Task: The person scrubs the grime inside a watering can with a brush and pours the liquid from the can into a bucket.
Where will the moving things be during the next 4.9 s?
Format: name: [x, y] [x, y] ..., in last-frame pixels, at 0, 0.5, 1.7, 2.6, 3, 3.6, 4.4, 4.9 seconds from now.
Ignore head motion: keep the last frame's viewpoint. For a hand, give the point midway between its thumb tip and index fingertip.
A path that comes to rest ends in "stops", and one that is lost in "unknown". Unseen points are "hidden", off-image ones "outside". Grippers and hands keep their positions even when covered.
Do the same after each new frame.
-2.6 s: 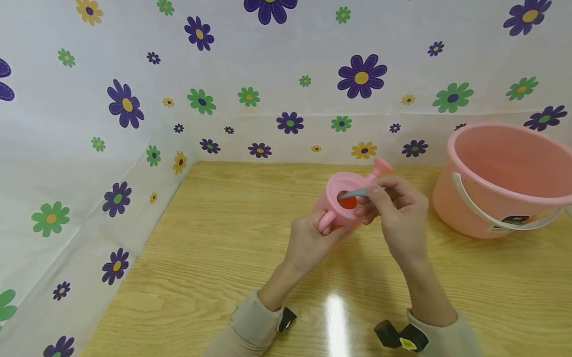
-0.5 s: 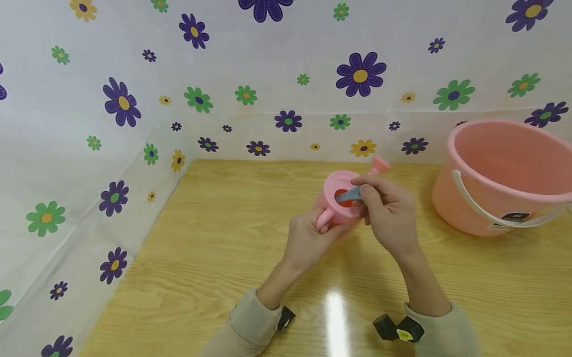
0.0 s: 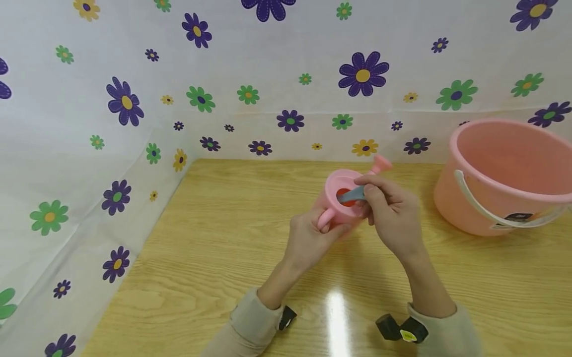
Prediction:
right hand: [350, 184] [350, 189] [342, 194] [348, 193] [357, 190] [355, 181] [351, 189] [356, 187]

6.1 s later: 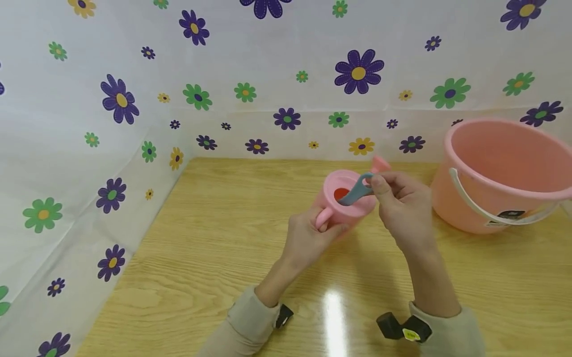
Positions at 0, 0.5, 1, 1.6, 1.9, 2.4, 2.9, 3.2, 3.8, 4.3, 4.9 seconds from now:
small pink watering can: [344, 198] [344, 199] [341, 196] [341, 195] [341, 195] [340, 193] [337, 190] [334, 189] [332, 185] [335, 186] [337, 187]
small blue brush: [357, 190] [360, 189] [352, 192] [357, 196] [355, 195] [358, 187] [346, 187] [344, 186] [322, 193] stops
left hand: [329, 221] [324, 226] [326, 220] [318, 225] [319, 223] [326, 216] [324, 211] [322, 207] [314, 213] [318, 214] [319, 213]
right hand: [353, 180] [365, 172] [356, 180] [360, 188] [350, 195] [354, 185] [338, 191] [338, 187] [306, 208] [314, 200] [313, 199]

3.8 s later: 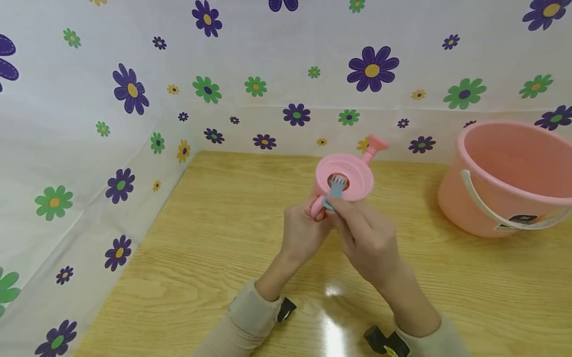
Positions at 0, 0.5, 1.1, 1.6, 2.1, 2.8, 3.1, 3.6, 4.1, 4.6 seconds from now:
right hand: [319, 206] [327, 198] [325, 197] [324, 197] [324, 195] [335, 191] stops

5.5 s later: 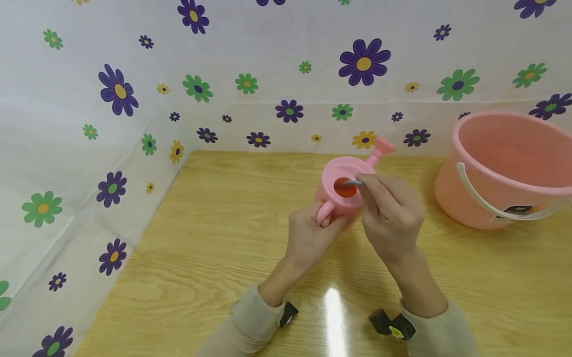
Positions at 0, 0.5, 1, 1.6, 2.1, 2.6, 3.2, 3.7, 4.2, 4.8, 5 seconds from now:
left hand: [333, 216] [331, 215] [333, 213] [330, 216] [323, 217] [331, 213] [322, 217] stops
right hand: [346, 178] [345, 179] [345, 176] [353, 178] [350, 178] [347, 176] [357, 174] [352, 173] [351, 174] [354, 174] [347, 177]

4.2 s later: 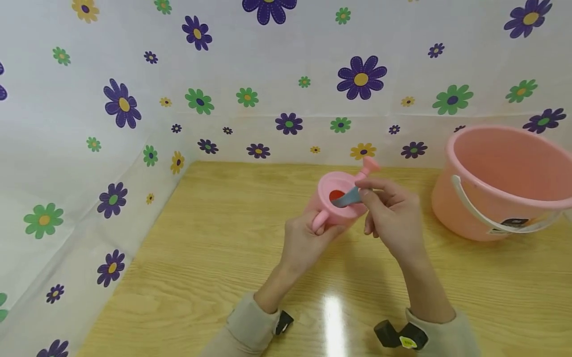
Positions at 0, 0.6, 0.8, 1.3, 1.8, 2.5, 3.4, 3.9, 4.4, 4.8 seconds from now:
right hand: [350, 185] [352, 185] [345, 188] [341, 191] [350, 183] [341, 195] [363, 175] [362, 184] [351, 188] [351, 186]

